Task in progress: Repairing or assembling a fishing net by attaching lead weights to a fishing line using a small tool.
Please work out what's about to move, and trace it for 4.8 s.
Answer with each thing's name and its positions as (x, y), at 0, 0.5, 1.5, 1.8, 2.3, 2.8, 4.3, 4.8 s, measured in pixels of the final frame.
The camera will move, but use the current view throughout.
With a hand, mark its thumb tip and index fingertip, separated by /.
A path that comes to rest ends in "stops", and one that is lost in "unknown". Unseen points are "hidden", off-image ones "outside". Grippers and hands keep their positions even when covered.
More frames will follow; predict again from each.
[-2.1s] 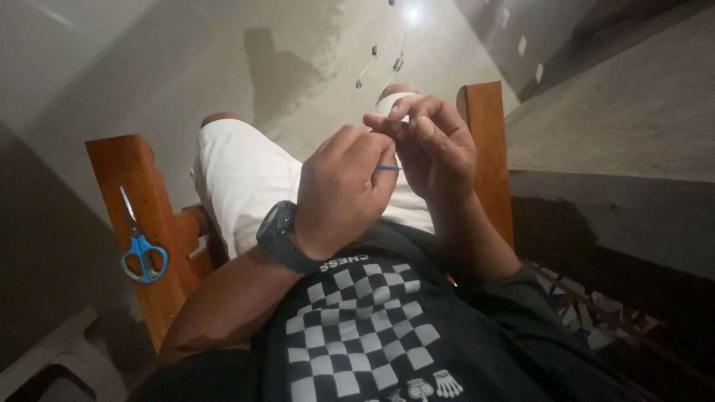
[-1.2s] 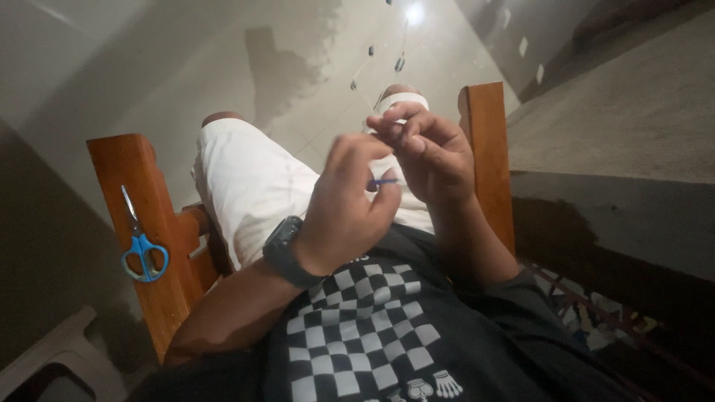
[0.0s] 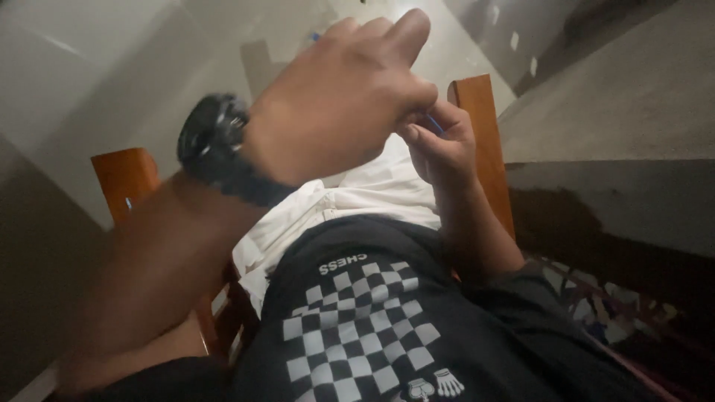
blue netting needle: (428, 119) (435, 88) (356, 114) (355, 108) (344, 139) (363, 98) (354, 111) (350, 127)
fishing net line with lead weights: hidden hidden (389, 81) (385, 75) (411, 49) (406, 74) (380, 74) (371, 70)
left hand: (402, 99)/(400, 105) (400, 83)/(408, 80) (392, 120)/(382, 130) (371, 114)/(373, 105) (358, 150)/(362, 143) (388, 84)/(393, 80) (374, 117)/(377, 113) (369, 127)/(368, 124)
right hand: (405, 127)/(400, 121) (413, 127)/(409, 131) (400, 138)/(401, 140) (398, 144)/(397, 142) (415, 129)/(419, 132) (440, 111)/(441, 112) (382, 138)/(381, 137) (382, 140)/(378, 133)

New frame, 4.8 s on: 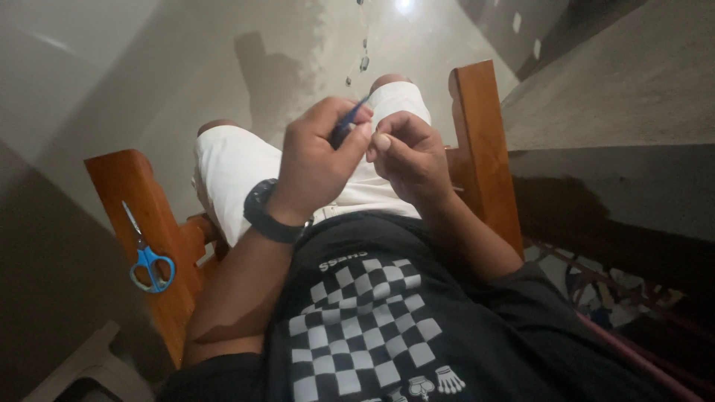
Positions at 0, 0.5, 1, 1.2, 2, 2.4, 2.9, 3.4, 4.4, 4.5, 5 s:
blue netting needle: (344, 125) (349, 133) (356, 135) (358, 137) (380, 138) (385, 151) (376, 144) (382, 84) (440, 252) (423, 202) (396, 195)
fishing net line with lead weights: (364, 64) (361, 64) (366, 50) (377, 38) (396, 56) (380, 55) (389, 69) (419, 59) (413, 53) (403, 61) (396, 78)
left hand: (364, 124)/(363, 121) (375, 127)/(371, 128) (372, 125)/(372, 124) (376, 124)/(377, 123) (394, 125)/(397, 116) (399, 135)/(400, 139) (391, 137)/(392, 124) (370, 89)/(383, 81) (428, 256)/(446, 233) (417, 230)/(424, 194) (410, 163)/(390, 154)
right hand: (379, 136)/(375, 129) (387, 126)/(380, 115) (393, 105)/(387, 100) (407, 99)/(400, 90) (417, 95)/(415, 71) (405, 103)/(400, 92) (416, 107)/(410, 100) (446, 100)/(438, 98) (429, 103)/(422, 108) (430, 104)/(419, 107) (422, 126)/(415, 128)

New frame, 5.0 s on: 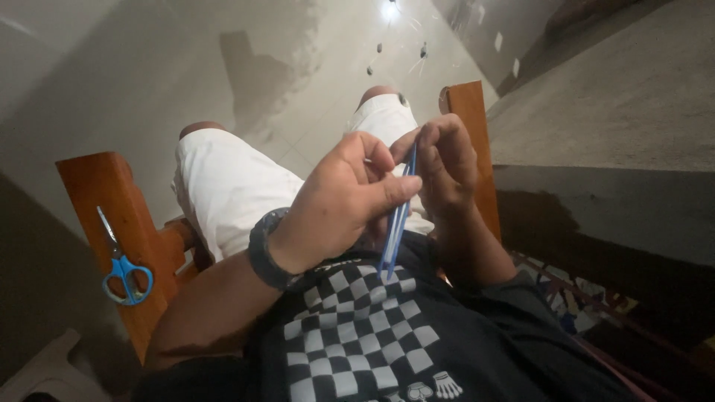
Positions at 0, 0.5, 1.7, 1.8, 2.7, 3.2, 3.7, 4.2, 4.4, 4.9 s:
blue netting needle: (399, 212) (323, 134) (332, 273) (328, 276) (332, 269) (332, 266) (310, 240) (330, 269) (326, 266) (355, 314)
fishing net line with lead weights: (402, 97) (409, 92) (364, 84) (372, 91) (408, 87) (446, 65) (428, 98) (430, 86) (428, 88) (410, 82)
left hand: (414, 182)/(394, 171) (313, 142)/(317, 126) (307, 275)/(309, 284) (306, 275)/(306, 286) (315, 270)/(308, 275) (319, 261)/(312, 271) (300, 240)/(300, 242) (322, 269)/(327, 269) (319, 270)/(329, 262) (351, 310)/(369, 308)
right hand: (425, 144)/(418, 146) (431, 131)/(419, 135) (388, 128)/(372, 121) (390, 124)/(384, 130) (467, 106)/(469, 107) (497, 112)/(493, 116) (498, 115)/(489, 116) (480, 114)/(470, 116) (477, 119)/(466, 120) (455, 130)/(454, 105)

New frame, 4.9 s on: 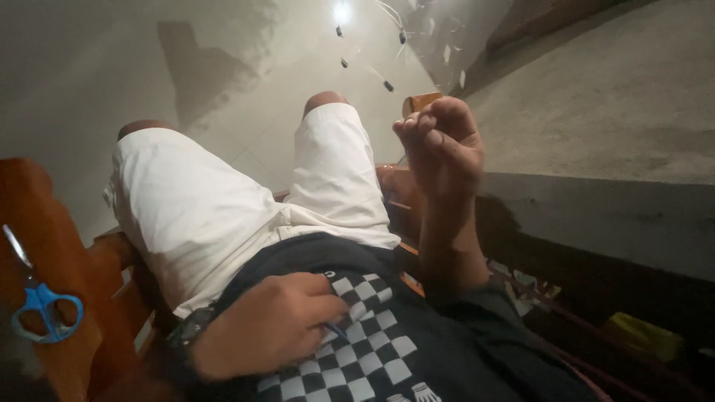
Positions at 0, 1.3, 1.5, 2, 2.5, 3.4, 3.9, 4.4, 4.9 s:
blue netting needle: (330, 327) (452, 65) (462, 69) (449, 94) (403, 97) (263, 153) (235, 152) (251, 153) (235, 179)
fishing net line with lead weights: (388, 85) (399, 1) (427, 18) (428, 33) (401, 33) (332, 121) (310, 135) (318, 123) (307, 125)
left hand: (325, 323)/(344, 319) (476, 94)/(465, 92) (486, 89)/(469, 95) (478, 110)/(448, 114) (443, 111)/(413, 89) (299, 133)/(300, 146) (265, 132)/(276, 143) (278, 140)/(294, 150) (273, 152)/(274, 161)
right hand: (431, 136)/(431, 110) (454, 131)/(445, 96) (465, 123)/(470, 97) (469, 120)/(465, 111) (423, 124)/(405, 126) (370, 139)/(369, 140) (405, 151)/(352, 158) (417, 158)/(343, 144) (349, 154)/(325, 144)

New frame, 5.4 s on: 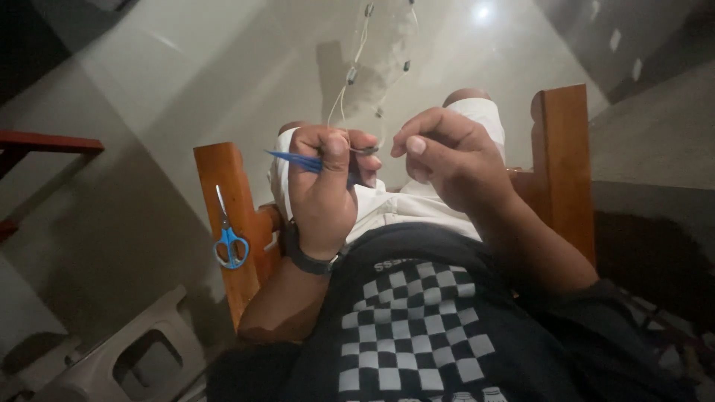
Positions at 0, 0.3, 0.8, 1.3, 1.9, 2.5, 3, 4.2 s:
blue netting needle: (313, 165) (318, 161) (338, 143) (344, 145) (345, 144) (353, 142) (347, 135) (397, 164)
fishing net line with lead weights: (373, 145) (374, 142) (395, 112) (403, 119) (408, 117) (412, 122) (399, 131) (409, 85)
left hand: (334, 135)/(341, 141) (332, 130)/(342, 133) (352, 114)/(360, 113) (362, 123)/(369, 116) (366, 121)/(374, 117) (375, 118)/(380, 120) (381, 116)/(382, 126) (417, 143)/(418, 134)
right hand: (414, 143)/(400, 135) (402, 152)/(390, 146) (400, 141)/(387, 134) (404, 142)/(390, 137) (426, 134)/(419, 125) (422, 137)/(421, 132) (400, 154)/(400, 150) (434, 122)/(414, 120)

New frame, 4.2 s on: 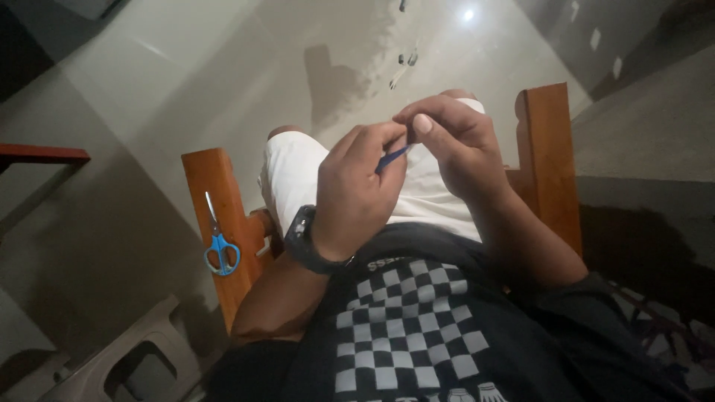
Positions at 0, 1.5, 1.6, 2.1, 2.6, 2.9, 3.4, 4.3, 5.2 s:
blue netting needle: (385, 162) (412, 97) (412, 96) (424, 130) (441, 137) (440, 138) (441, 137) (444, 136) (479, 128)
fishing net line with lead weights: (394, 84) (466, 92) (468, 110) (484, 103) (483, 103) (485, 102) (478, 103) (484, 100) (453, 83)
left hand: (404, 141)/(404, 132) (467, 111)/(466, 114) (465, 104)/(460, 112) (436, 135)/(450, 103) (440, 152)/(442, 106) (440, 154)/(442, 112) (442, 152)/(442, 116) (445, 149)/(442, 118) (463, 139)/(469, 118)
right hand: (420, 120)/(401, 119) (485, 127)/(483, 140) (495, 122)/(486, 130) (504, 115)/(491, 120) (503, 118)/(491, 122) (503, 119)/(491, 122) (498, 121)/(485, 125) (501, 119)/(488, 123) (454, 147)/(455, 129)

